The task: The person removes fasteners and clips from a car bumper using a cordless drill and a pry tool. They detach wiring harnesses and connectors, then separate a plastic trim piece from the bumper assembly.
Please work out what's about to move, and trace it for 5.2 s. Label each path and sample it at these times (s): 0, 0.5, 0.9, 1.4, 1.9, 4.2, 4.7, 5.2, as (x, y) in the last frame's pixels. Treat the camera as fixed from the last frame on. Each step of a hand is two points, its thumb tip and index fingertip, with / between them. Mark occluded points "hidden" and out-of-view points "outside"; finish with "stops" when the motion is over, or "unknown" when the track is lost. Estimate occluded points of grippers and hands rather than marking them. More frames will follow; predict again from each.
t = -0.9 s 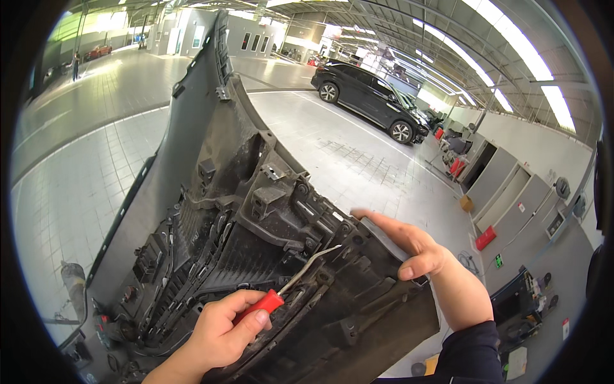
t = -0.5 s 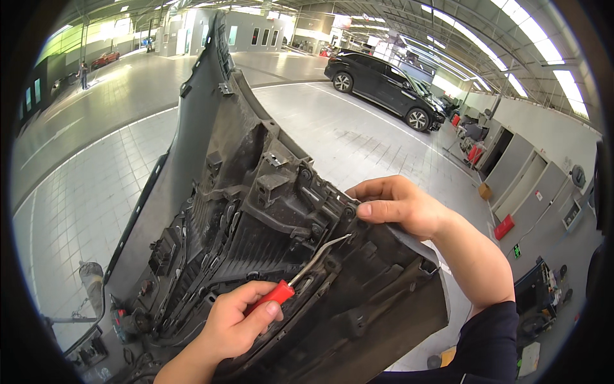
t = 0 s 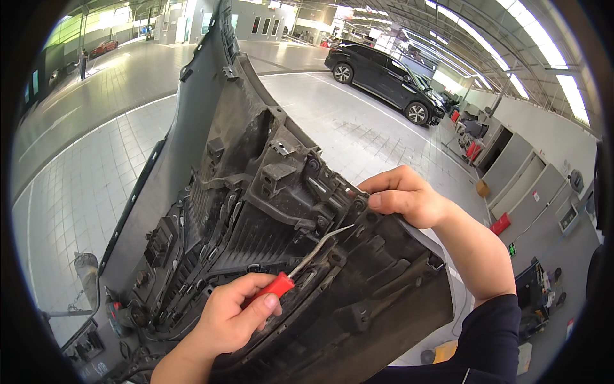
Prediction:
red-handled pry tool: (296, 272) (309, 273) (308, 271) (306, 270) (319, 283) (268, 294) (282, 335) (309, 362)
glossy black plastic trim piece: (414, 235) (421, 232) (419, 231) (418, 232) (419, 228) (411, 228) (409, 227) (388, 217)
left hand: (273, 297)/(279, 286) (284, 296)/(294, 288) (283, 293)/(294, 287) (284, 295)/(293, 283) (308, 313)/(300, 290) (251, 322)/(254, 307) (325, 331)/(317, 310) (365, 328)/(354, 324)
right hand: (368, 203)/(351, 200) (382, 204)/(360, 198) (385, 202)/(363, 196) (384, 203)/(362, 197) (382, 199)/(359, 195) (385, 218)/(357, 203) (379, 197)/(349, 193) (390, 184)/(349, 192)

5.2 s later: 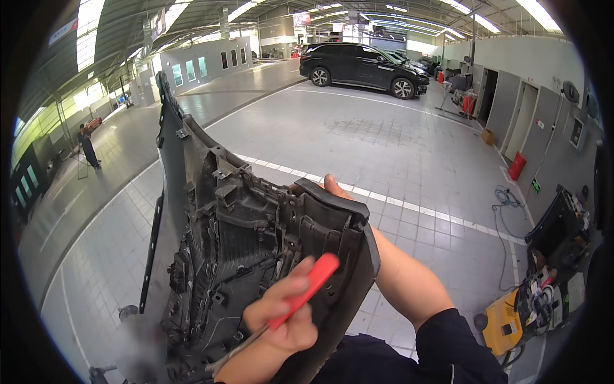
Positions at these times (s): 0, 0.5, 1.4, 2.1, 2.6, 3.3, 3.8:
red-handled pry tool: (266, 328) (198, 314) outside outside outside (380, 383) (382, 379)
glossy black plastic trim piece: (333, 200) (361, 199) (341, 264) (362, 362) (371, 364) (379, 335) (379, 332)
left hand: (318, 299)/(296, 294) (236, 316)/(213, 291) (378, 378)/(367, 381) outside outside (386, 365)/(373, 364) (392, 355)/(377, 359)
right hand: (327, 171)/(293, 190) (351, 160)/(321, 177) (341, 252)/(337, 259) (357, 351)/(347, 354) (358, 344)/(353, 356) (373, 308)/(358, 323) (379, 312)/(358, 320)

